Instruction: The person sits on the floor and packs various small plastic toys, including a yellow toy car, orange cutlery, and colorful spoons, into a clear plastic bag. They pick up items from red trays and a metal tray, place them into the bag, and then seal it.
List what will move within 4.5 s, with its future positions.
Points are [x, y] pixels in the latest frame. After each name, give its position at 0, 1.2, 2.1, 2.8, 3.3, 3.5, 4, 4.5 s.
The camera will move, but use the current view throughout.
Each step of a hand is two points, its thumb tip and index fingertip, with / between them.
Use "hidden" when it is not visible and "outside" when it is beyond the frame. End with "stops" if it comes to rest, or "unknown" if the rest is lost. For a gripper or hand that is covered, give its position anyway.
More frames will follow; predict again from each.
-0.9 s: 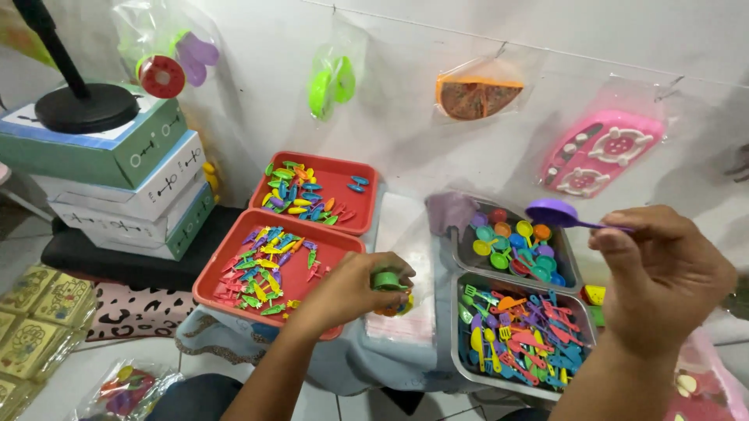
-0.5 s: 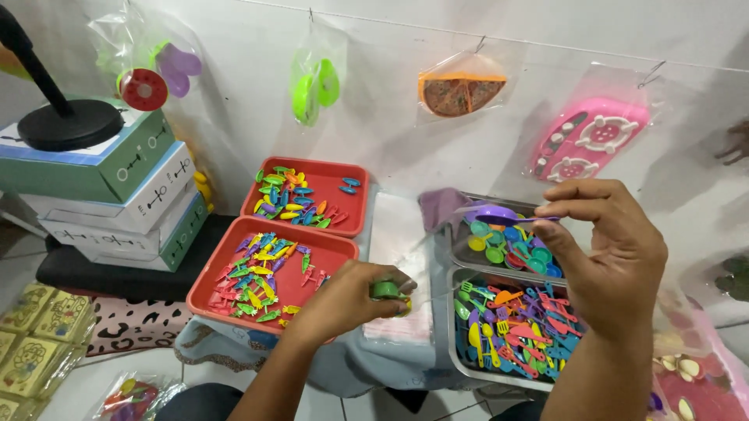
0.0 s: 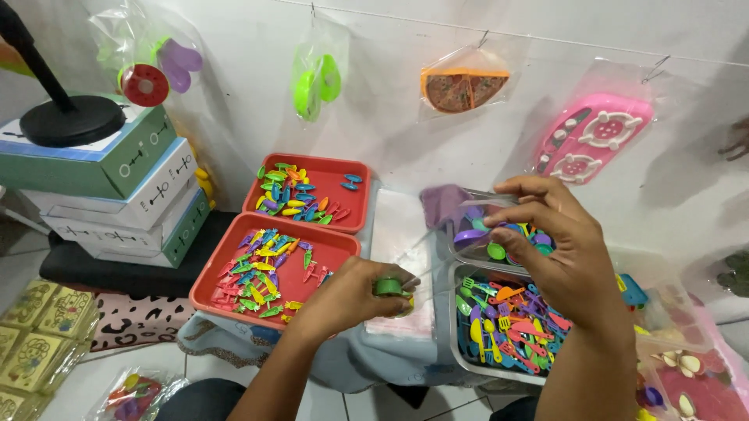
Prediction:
purple toy pan: [475, 240] [387, 265] [393, 261] [402, 271] [396, 260] [393, 249] [399, 244] [406, 246]
clear plastic bag of kitchen toys: [398, 288] [379, 288] [387, 277] [383, 286] [383, 278] [379, 268] stops
left hand: [401, 308]/[409, 284] [385, 300]/[383, 262] [388, 293]/[386, 261] [387, 305]/[389, 271] [388, 290]/[388, 259] [385, 269]/[385, 249] [371, 246]/[387, 235] [363, 242]/[383, 233]
right hand: [492, 238]/[488, 224] [469, 209]/[511, 161] [402, 245]/[402, 233] [414, 222]/[410, 229] [400, 253]/[399, 239] [410, 240]/[402, 216] [411, 233]/[410, 214] [412, 237]/[412, 217]

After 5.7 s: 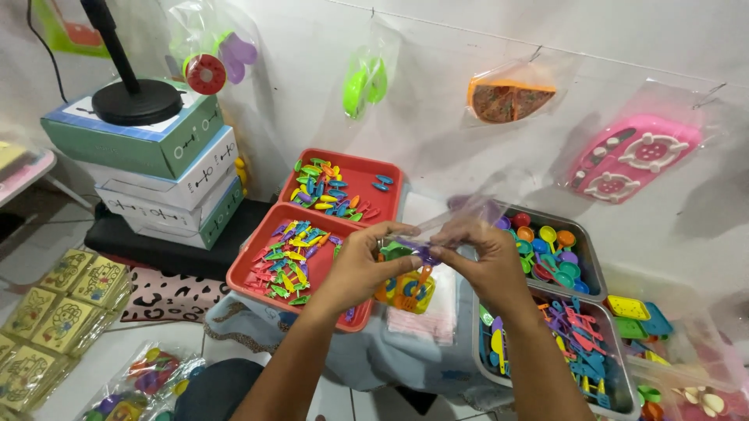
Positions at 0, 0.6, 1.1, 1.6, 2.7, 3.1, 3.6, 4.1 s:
purple toy pan: [426, 253] [441, 256] [450, 260] [449, 262] [446, 263] [458, 267] [443, 213] [430, 198]
clear plastic bag of kitchen toys: [413, 269] [420, 264] [431, 253] [434, 256] [427, 260] [439, 267] [426, 224] [415, 213]
left hand: [417, 268]/[417, 232] [422, 265]/[427, 234] [391, 220]/[401, 216] [410, 235]/[408, 215] [403, 221]/[397, 225] [422, 251]/[410, 212] [415, 245]/[414, 222] [410, 226]/[408, 222]
right hand: [430, 252]/[431, 242] [443, 238]/[440, 231] [460, 235]/[456, 230] [457, 232]/[456, 227] [463, 233]/[467, 228] [480, 225]/[482, 225] [574, 202]/[482, 197] [441, 267]/[441, 226]

